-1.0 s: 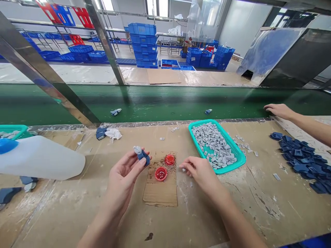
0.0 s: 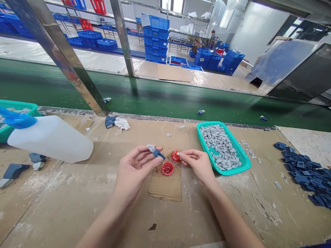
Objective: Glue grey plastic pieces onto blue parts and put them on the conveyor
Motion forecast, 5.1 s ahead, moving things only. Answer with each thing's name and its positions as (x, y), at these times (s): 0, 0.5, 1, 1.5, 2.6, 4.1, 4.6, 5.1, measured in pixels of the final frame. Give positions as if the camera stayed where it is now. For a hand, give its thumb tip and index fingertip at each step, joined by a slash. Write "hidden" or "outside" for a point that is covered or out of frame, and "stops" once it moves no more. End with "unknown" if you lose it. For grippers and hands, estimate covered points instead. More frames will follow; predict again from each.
blue part with grey tip: (156, 152) (166, 161) (173, 162) (165, 114) (164, 100) (164, 100) (164, 100) hidden
blue part with grey tip: (201, 112) (201, 112) (201, 112) (201, 112) (169, 134) (153, 174) (153, 177) (165, 170)
small grey plastic piece: (177, 154) (181, 157) (176, 165) hidden hidden hidden hidden hidden
small grey plastic piece: hidden hidden hidden hidden hidden (186, 157) (178, 154) (182, 165)
left hand: (162, 159)/(156, 150) (171, 165)/(162, 160) (177, 170)/(170, 163) (164, 118)/(168, 113) (166, 134)/(165, 129) (156, 174)/(151, 167) (156, 178)/(149, 171) (170, 174)/(160, 166)
right hand: (180, 153)/(181, 155) (184, 157)/(184, 160) (178, 166)/(181, 169) (220, 150)/(215, 145) (222, 140)/(216, 141) (188, 157)/(186, 156) (180, 155)/(180, 156) (186, 166)/(186, 167)

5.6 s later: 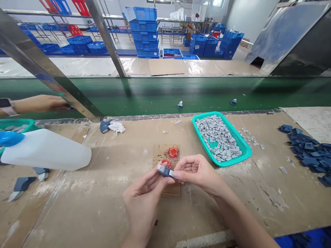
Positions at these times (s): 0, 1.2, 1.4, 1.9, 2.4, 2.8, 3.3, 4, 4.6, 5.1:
blue part with grey tip: (165, 171) (136, 106) (136, 106) (136, 106) (136, 106) (136, 106) (136, 106) hidden hidden hidden
blue part with grey tip: (180, 105) (163, 101) (163, 102) (119, 139) (151, 164) (175, 168) (193, 165) (160, 97) (148, 99) (148, 99)
blue part with grey tip: (234, 102) (234, 102) (234, 102) (234, 102) (234, 102) (234, 102) (234, 102) (234, 102) (178, 103) hidden
small grey plastic piece: hidden hidden (199, 139) (176, 150) (175, 151) (176, 162) (176, 167) hidden hidden hidden
left hand: (171, 178)/(162, 165) (163, 103)/(160, 100) (162, 104)/(161, 102) (120, 143)/(116, 133) (153, 165)/(145, 158) (170, 167)/(162, 158) (178, 173)/(174, 157) (151, 106)/(154, 97) (169, 108)/(170, 105) (156, 143)/(154, 133)
right hand: (174, 174)/(176, 174) (212, 135)/(207, 134) (203, 139)/(201, 140) (175, 151)/(177, 153) (177, 152)/(177, 154) (180, 162)/(179, 164) (179, 170)/(180, 163) (207, 139)/(202, 138) (208, 143)/(205, 140) (213, 134)/(205, 133)

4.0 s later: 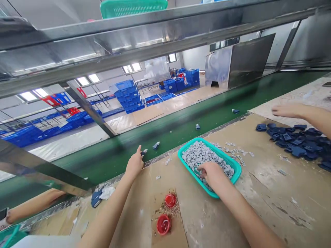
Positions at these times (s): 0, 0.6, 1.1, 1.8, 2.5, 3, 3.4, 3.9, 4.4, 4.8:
blue part with grey tip: (143, 152) (128, 165) (128, 165) (128, 165) (128, 165) (128, 165) hidden hidden hidden hidden
blue part with grey tip: (156, 145) (159, 153) (142, 202) (147, 236) (159, 232) (158, 203) (142, 156) (128, 162) stops
blue part with grey tip: (198, 126) (198, 126) (198, 126) (198, 126) (198, 126) (198, 126) (198, 126) (148, 149) (138, 170) outside
small grey plastic piece: hidden hidden hidden (171, 202) (164, 233) (159, 209) hidden hidden hidden hidden
left hand: (143, 157)/(144, 147) (159, 152)/(159, 149) (143, 206)/(142, 193) (152, 241)/(144, 232) (164, 239)/(158, 223) (161, 218)/(157, 192) (141, 161)/(143, 153) (152, 149)/(150, 148) (142, 162)/(146, 155) (143, 231)/(136, 217)
right hand: (202, 170)/(198, 171) (206, 173)/(202, 171) (199, 167)/(194, 168) (169, 200)/(177, 195) (160, 232)/(174, 214) (187, 184)/(187, 185) (212, 174)/(213, 177) (189, 174)/(187, 177) (170, 198)/(175, 201) (169, 201)/(175, 202)

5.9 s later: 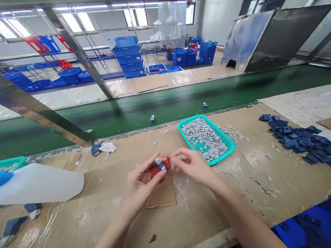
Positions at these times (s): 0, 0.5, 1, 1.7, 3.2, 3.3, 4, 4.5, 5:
blue part with grey tip: (161, 165) (131, 119) (123, 120) (102, 121) hidden hidden hidden hidden hidden
blue part with grey tip: (152, 118) (152, 118) (143, 129) (116, 162) (142, 161) (146, 158) (145, 104) (80, 115) (80, 115)
blue part with grey tip: (205, 105) (205, 105) (205, 105) (205, 105) (205, 105) (205, 105) (205, 105) (109, 109) (112, 124)
small grey plastic piece: hidden hidden hidden (172, 153) (160, 168) (162, 167) hidden hidden hidden
left hand: (161, 171)/(157, 151) (132, 123)/(128, 113) unknown
right hand: (174, 158)/(174, 158) (200, 150)/(199, 152) (200, 149)/(199, 151) (175, 151)/(174, 153) (159, 167)/(164, 167) (160, 167)/(165, 164) (198, 143)/(197, 141) (198, 137)/(198, 139) (169, 152)/(169, 153)

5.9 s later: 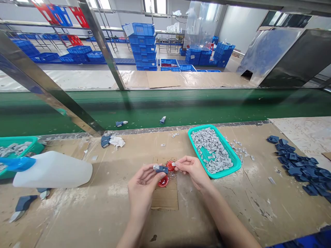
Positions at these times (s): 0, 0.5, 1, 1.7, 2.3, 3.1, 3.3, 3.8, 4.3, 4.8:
blue part with grey tip: (161, 169) (172, 168) (169, 130) (121, 125) (121, 125) (121, 125) (121, 125) (121, 125) hidden hidden
blue part with grey tip: (163, 120) (163, 120) (163, 120) (132, 119) (141, 155) (156, 168) (162, 168) (169, 168) (171, 173) (152, 140)
small grey plastic piece: hidden hidden hidden hidden (176, 162) (173, 165) (175, 165) (176, 169) (180, 172) (159, 142)
left hand: (163, 173)/(157, 167) (172, 173)/(167, 166) (166, 135)/(167, 126) (136, 119)/(134, 118) (145, 157)/(140, 149) (160, 172)/(152, 167) (166, 172)/(158, 167) (175, 173)/(168, 168) (178, 177)/(174, 172) (162, 144)/(163, 134)
right hand: (175, 164)/(176, 166) (176, 168)/(179, 169) (202, 151)/(199, 147) (203, 147)/(200, 147) (178, 162)/(177, 161) (175, 164)/(182, 164) (178, 163)/(185, 163) (177, 167)/(184, 167) (182, 170)/(179, 171) (207, 156)/(205, 151)

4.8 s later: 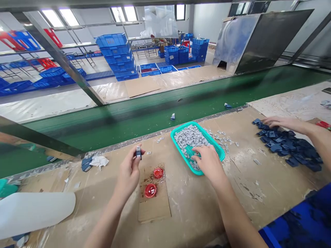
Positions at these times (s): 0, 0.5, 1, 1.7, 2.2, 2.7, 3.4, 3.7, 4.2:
blue part with grey tip: (139, 152) (129, 141) (122, 133) (122, 133) (122, 133) (122, 133) (122, 133) (122, 133) hidden
blue part with grey tip: (173, 116) (173, 116) (155, 111) (72, 230) (70, 228) (95, 210) (135, 193) (143, 183) (145, 125)
small grey plastic piece: hidden hidden hidden (176, 158) (155, 178) (156, 176) (152, 190) (155, 183) hidden
left hand: (141, 157)/(142, 146) (143, 127)/(145, 119) (152, 123)/(154, 119) (109, 209)/(106, 196) (108, 212)/(104, 200) (128, 198)/(121, 190) (152, 195)/(145, 182) (157, 188)/(154, 173) (139, 135)/(143, 128)
right hand: (192, 156)/(189, 151) (197, 157)/(191, 156) (189, 152)/(185, 153) (176, 162)/(178, 161) (153, 179)/(158, 178) (155, 178)/(160, 178) (151, 193)/(159, 186) (157, 184)/(165, 175) (188, 153)/(187, 151)

